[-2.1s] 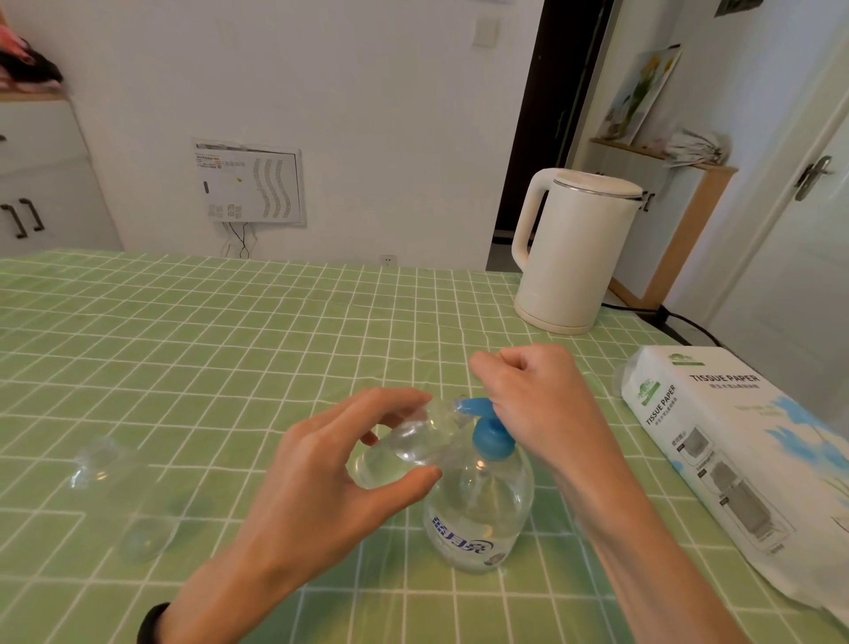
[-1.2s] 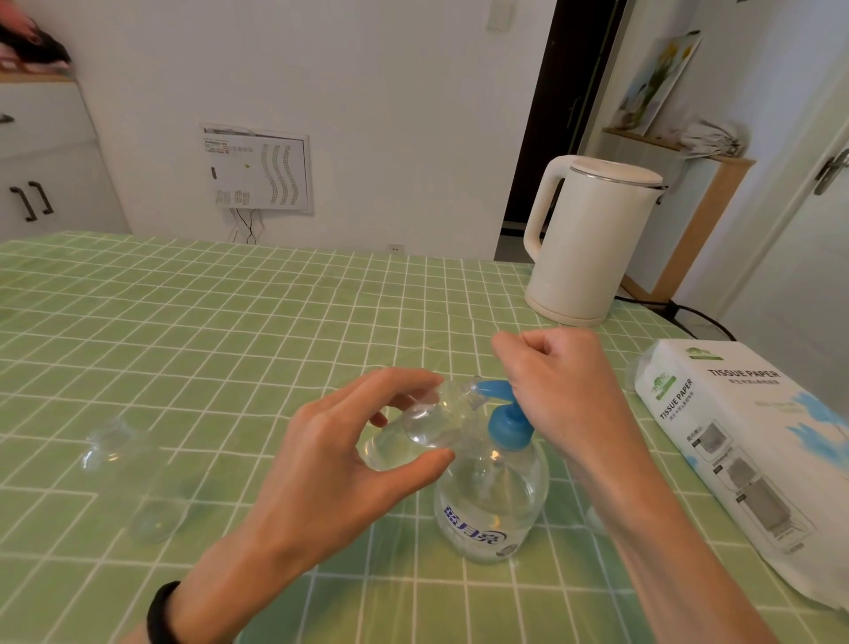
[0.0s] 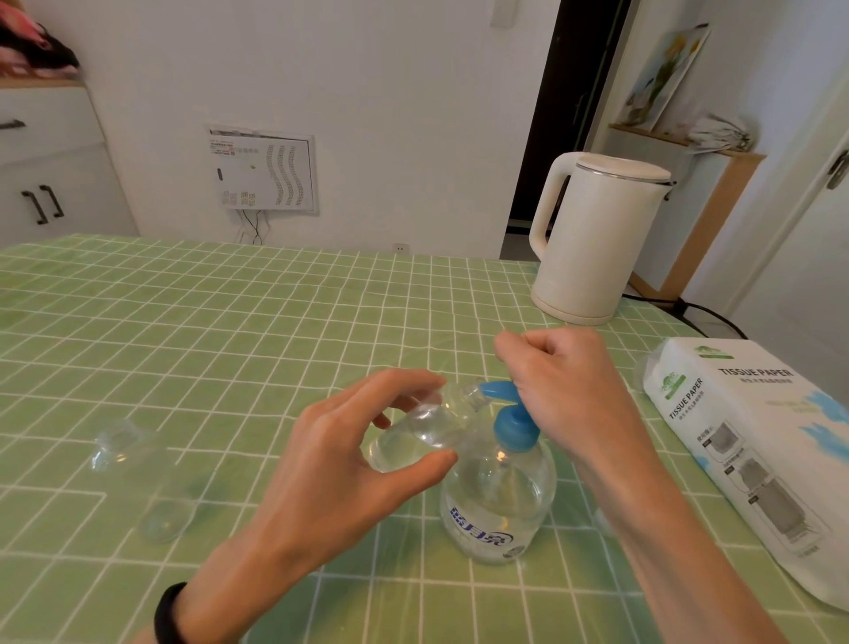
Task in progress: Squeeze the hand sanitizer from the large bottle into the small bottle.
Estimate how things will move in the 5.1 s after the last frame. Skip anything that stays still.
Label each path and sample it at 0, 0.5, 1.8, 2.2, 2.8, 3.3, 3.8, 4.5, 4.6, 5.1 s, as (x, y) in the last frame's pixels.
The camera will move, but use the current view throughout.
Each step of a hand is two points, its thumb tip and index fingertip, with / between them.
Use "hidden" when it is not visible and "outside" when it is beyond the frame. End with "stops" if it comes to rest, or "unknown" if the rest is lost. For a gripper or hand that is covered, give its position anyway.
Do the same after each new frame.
right hand: (505, 348)/(548, 384) (506, 341)/(550, 386) (496, 345)/(464, 389) (503, 316)/(471, 351) (502, 341)/(470, 363) (497, 324)/(469, 348) (494, 322)/(472, 344) (491, 324)/(470, 343) (491, 333)/(470, 348) (490, 323)/(469, 338)

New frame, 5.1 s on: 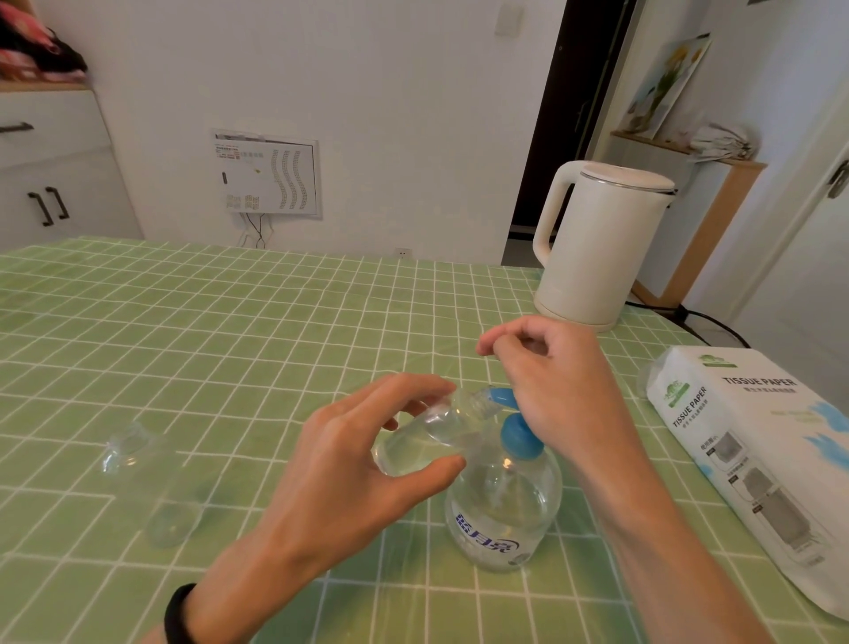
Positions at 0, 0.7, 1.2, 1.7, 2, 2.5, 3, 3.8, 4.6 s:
right hand: (497, 331)/(476, 346) (496, 344)/(474, 357) (493, 353)/(468, 383) (500, 339)/(474, 373) (505, 344)/(479, 377) (499, 346)/(476, 371) (494, 350)/(473, 372) (507, 334)/(484, 366) (503, 338)/(481, 366)

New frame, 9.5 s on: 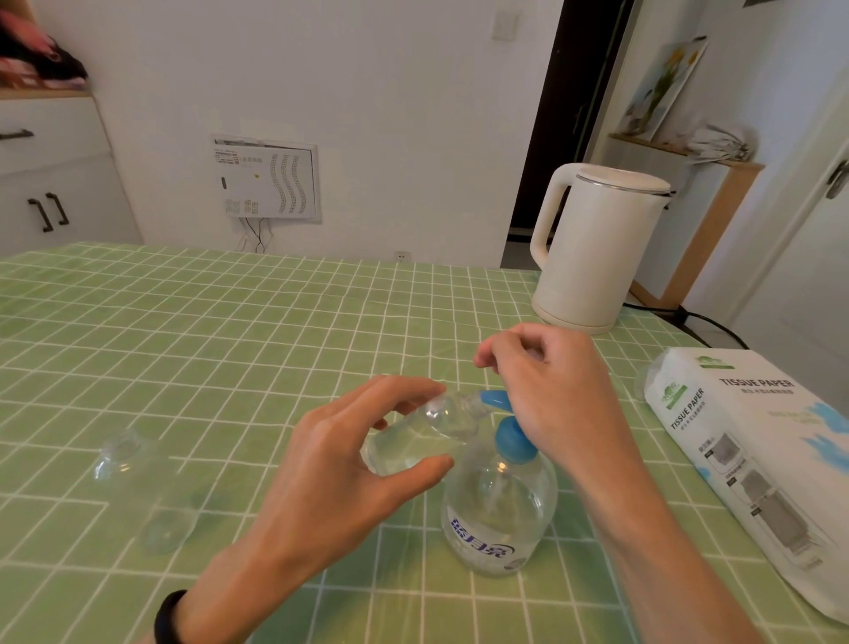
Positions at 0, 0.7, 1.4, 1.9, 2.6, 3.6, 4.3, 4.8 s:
right hand: (498, 341)/(484, 371) (497, 342)/(479, 375) (491, 352)/(466, 378) (492, 349)/(469, 376) (485, 354)/(465, 383) (495, 343)/(472, 371) (521, 368)/(493, 457) (513, 388)/(502, 459)

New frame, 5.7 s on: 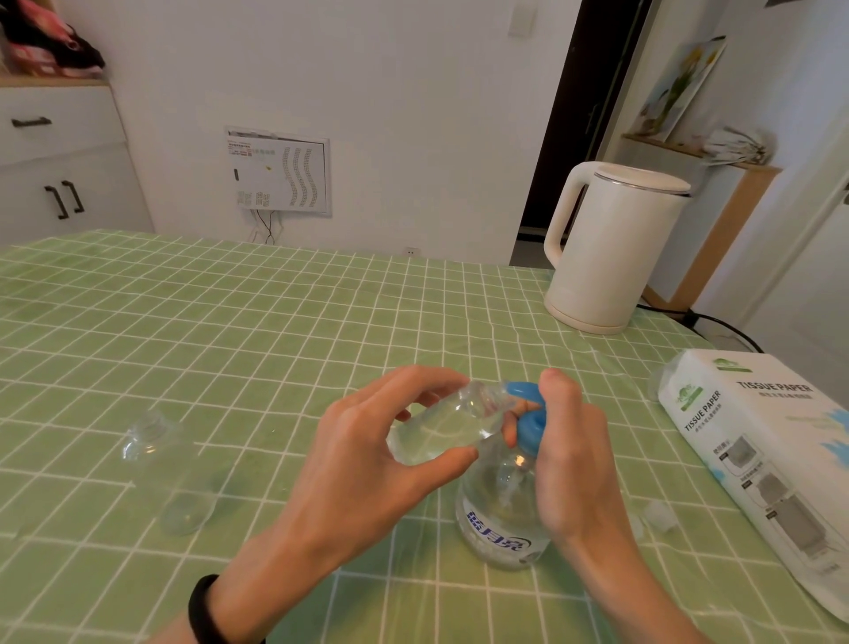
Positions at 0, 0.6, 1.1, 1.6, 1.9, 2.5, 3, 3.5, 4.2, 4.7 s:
small clear plastic bottle: (447, 424) (447, 427) (447, 424) (445, 425) (446, 423) (449, 424) (451, 424) (384, 388) (321, 383) (322, 374)
left hand: (473, 451)/(468, 384) (473, 454)/(466, 386) (472, 452)/(465, 384) (469, 453)/(462, 385) (467, 451)/(461, 385) (472, 452)/(463, 384) (473, 452)/(464, 384) (399, 399)/(384, 351) (325, 390)/(319, 348) (344, 390)/(273, 273)
right hand: (542, 376)/(525, 449) (535, 385)/(517, 455) (540, 383)/(518, 452) (543, 388)/(516, 455) (546, 367)/(507, 452) (540, 381)/(518, 450) (549, 371)/(511, 452) (557, 367)/(506, 450) (554, 370)/(503, 448) (547, 371)/(501, 445)

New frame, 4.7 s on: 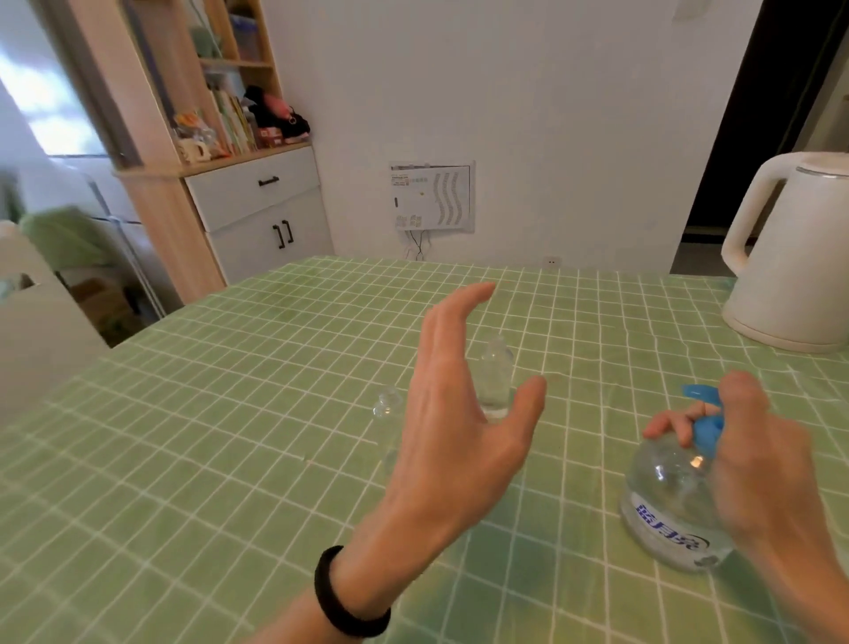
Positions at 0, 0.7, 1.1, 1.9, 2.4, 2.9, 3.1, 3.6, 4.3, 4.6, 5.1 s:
small clear plastic bottle: (390, 428) (428, 416) (592, 392) (611, 403) (606, 411) stops
large hand sanitizer bottle with blue pump: (681, 495) (690, 498) (698, 493) (685, 486) stops
left hand: (540, 378)/(489, 290) (454, 423)/(426, 383) (614, 418)/(608, 363) (648, 431)/(639, 373) (646, 442)/(635, 382) stops
right hand: (730, 380)/(675, 447) (742, 376)/(670, 448) (740, 375)/(675, 448) (736, 378)/(681, 448) (713, 389)/(687, 459) (726, 378)/(686, 454) (721, 389)/(689, 455) (723, 387)/(680, 452) (736, 378)/(682, 451) (726, 386)/(688, 450) (729, 384)/(689, 454)

